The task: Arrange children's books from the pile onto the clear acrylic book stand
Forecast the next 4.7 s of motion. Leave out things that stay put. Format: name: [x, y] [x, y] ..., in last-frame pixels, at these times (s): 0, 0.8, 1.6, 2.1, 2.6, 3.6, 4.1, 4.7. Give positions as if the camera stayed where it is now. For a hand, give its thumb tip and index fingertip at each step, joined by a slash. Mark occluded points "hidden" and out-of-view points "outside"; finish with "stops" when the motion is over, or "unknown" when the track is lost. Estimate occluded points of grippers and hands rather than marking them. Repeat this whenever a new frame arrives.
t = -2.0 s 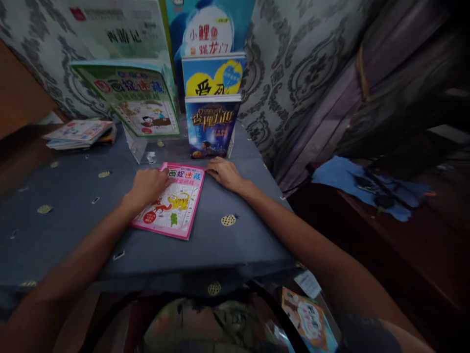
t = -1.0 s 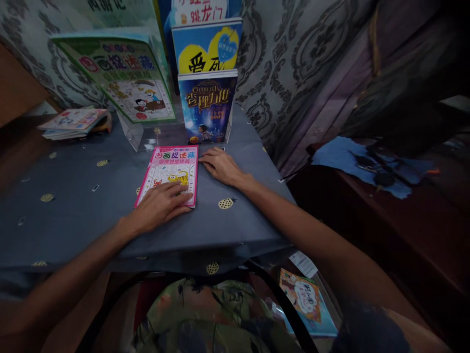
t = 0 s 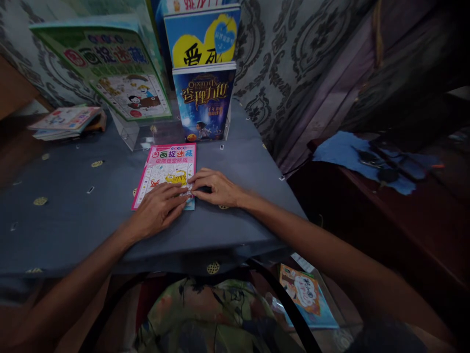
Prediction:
pink picture book with fox and tiger: [167, 175] [166, 175] [170, 178] [170, 180] [171, 179] [165, 178] [145, 155] [138, 153]
left hand: [184, 204]/[195, 199] [187, 210]/[194, 198] [161, 179]/[157, 166] [160, 166]/[159, 157] [150, 159]/[151, 151] [142, 157]/[143, 153] [106, 132]/[116, 134] [102, 148]/[106, 141]
right hand: [190, 192]/[189, 196] [188, 210]/[190, 197] [189, 213]/[182, 182] [179, 175]/[182, 158] [180, 176]/[183, 159] [182, 166]/[183, 161] [167, 145]/[165, 146] [165, 148]/[155, 139]

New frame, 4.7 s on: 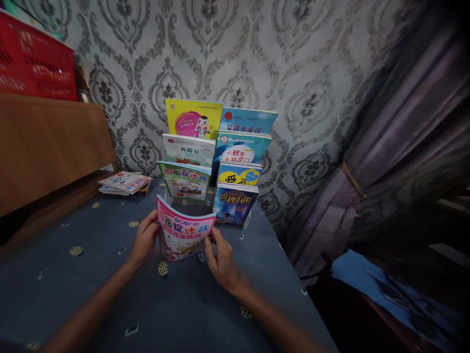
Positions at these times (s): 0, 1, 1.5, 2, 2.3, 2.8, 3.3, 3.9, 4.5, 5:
pink picture book with fox and tiger: [184, 234] [180, 194] [187, 178] stops
orange-bordered picture book with boy: [126, 180] [126, 180] [126, 180] [126, 180] [126, 180] [126, 180] [126, 180] [124, 180] [116, 195] [118, 231]
left hand: [162, 226]/[166, 220] [164, 186]/[162, 184] [167, 175]/[169, 172] [166, 179]/[167, 174] [166, 180]/[169, 178] [168, 184]/[170, 181] [154, 195]/[157, 186] [133, 194]/[135, 186] [133, 205]/[135, 206] [150, 240]/[148, 246]
right hand: [206, 239]/[200, 228] [206, 200]/[200, 191] [206, 180]/[204, 173] [201, 191]/[208, 173] [200, 192]/[208, 175] [200, 194]/[209, 176] [190, 224]/[193, 203] [183, 247]/[178, 229] [183, 247]/[178, 232] [183, 242]/[179, 232]

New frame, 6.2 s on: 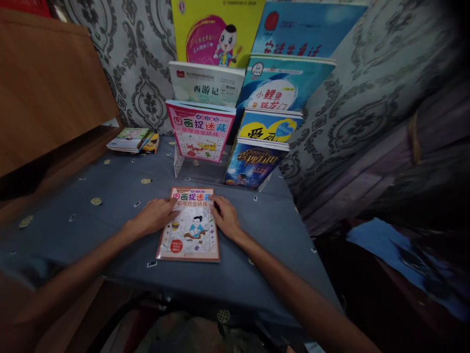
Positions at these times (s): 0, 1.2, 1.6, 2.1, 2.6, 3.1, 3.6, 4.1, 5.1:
orange-bordered picture book with boy: [191, 223] [214, 230] [214, 230] [214, 231] [210, 231] [195, 215] stops
left hand: [177, 211]/[175, 207] [193, 201]/[195, 197] [191, 199]/[196, 199] [201, 200]/[208, 201] [216, 203]/[223, 204] [228, 218]/[224, 211] [223, 219]/[218, 217] [221, 217]/[217, 218] [217, 212]/[217, 209]
right hand: [211, 206]/[205, 198] [209, 208]/[207, 197] [224, 208]/[219, 198] [232, 204]/[225, 195] [237, 200]/[231, 191] [234, 201]/[227, 194] [237, 203]/[230, 196] [239, 202]/[232, 195] [228, 211]/[221, 206]

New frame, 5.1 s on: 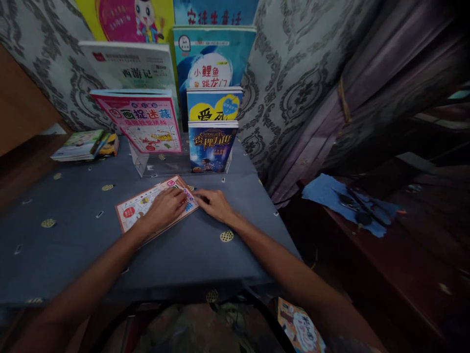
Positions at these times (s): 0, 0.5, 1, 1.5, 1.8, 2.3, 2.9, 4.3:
orange-bordered picture book with boy: [156, 207] [168, 221] [173, 220] [175, 209] [179, 203] stops
left hand: [186, 202]/[187, 199] [172, 192]/[166, 188] [171, 192]/[168, 190] [167, 186]/[168, 185] [167, 186]/[169, 182] [201, 230]/[200, 213] [199, 235]/[198, 225] [197, 228]/[199, 226]
right hand: [195, 198]/[189, 195] [201, 197]/[193, 197] [198, 196]/[195, 192] [197, 191]/[191, 186] [196, 185]/[192, 180] [197, 185]/[193, 179] [199, 211]/[193, 201] [201, 216]/[194, 207]

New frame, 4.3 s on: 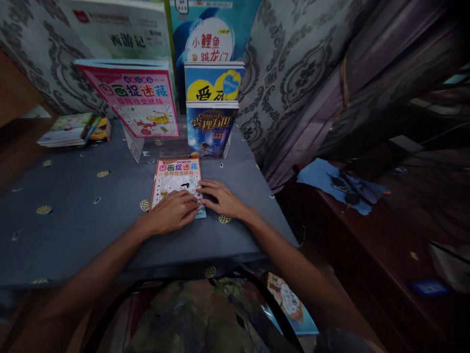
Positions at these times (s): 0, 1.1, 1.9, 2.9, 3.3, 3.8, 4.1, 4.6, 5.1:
left hand: [197, 210]/[199, 210] [188, 225]/[192, 203] [169, 208]/[166, 192] [167, 207]/[165, 192] [168, 206]/[166, 194] [169, 174]/[170, 165] [170, 173]/[170, 164] [178, 181]/[181, 172] [189, 221]/[205, 218]
right hand: [200, 200]/[194, 191] [199, 217]/[192, 189] [199, 219]/[192, 191] [199, 244]/[189, 218] [197, 230]/[191, 220] [176, 186]/[171, 174] [180, 176]/[180, 165] [191, 172]/[191, 162] [191, 172]/[191, 162]

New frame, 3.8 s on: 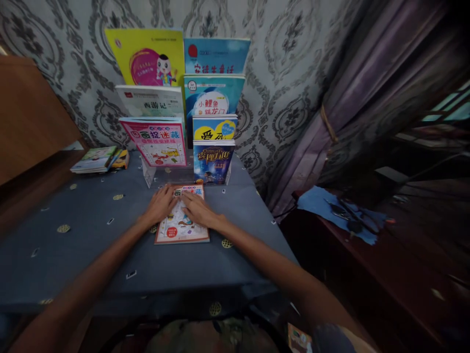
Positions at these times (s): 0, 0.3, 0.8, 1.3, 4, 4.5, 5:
orange-bordered picture book with boy: [183, 213] [183, 212] [183, 214] [183, 213] [180, 200] [173, 194] [173, 188]
left hand: [176, 198]/[177, 190] [177, 197]/[178, 189] [184, 205]/[187, 197] [193, 244]/[208, 242] unknown
right hand: [182, 209]/[178, 198] [186, 200]/[186, 190] [196, 197]/[196, 188] [196, 197]/[196, 188] [193, 208]/[186, 204] [189, 210]/[183, 201] [190, 206]/[184, 194]

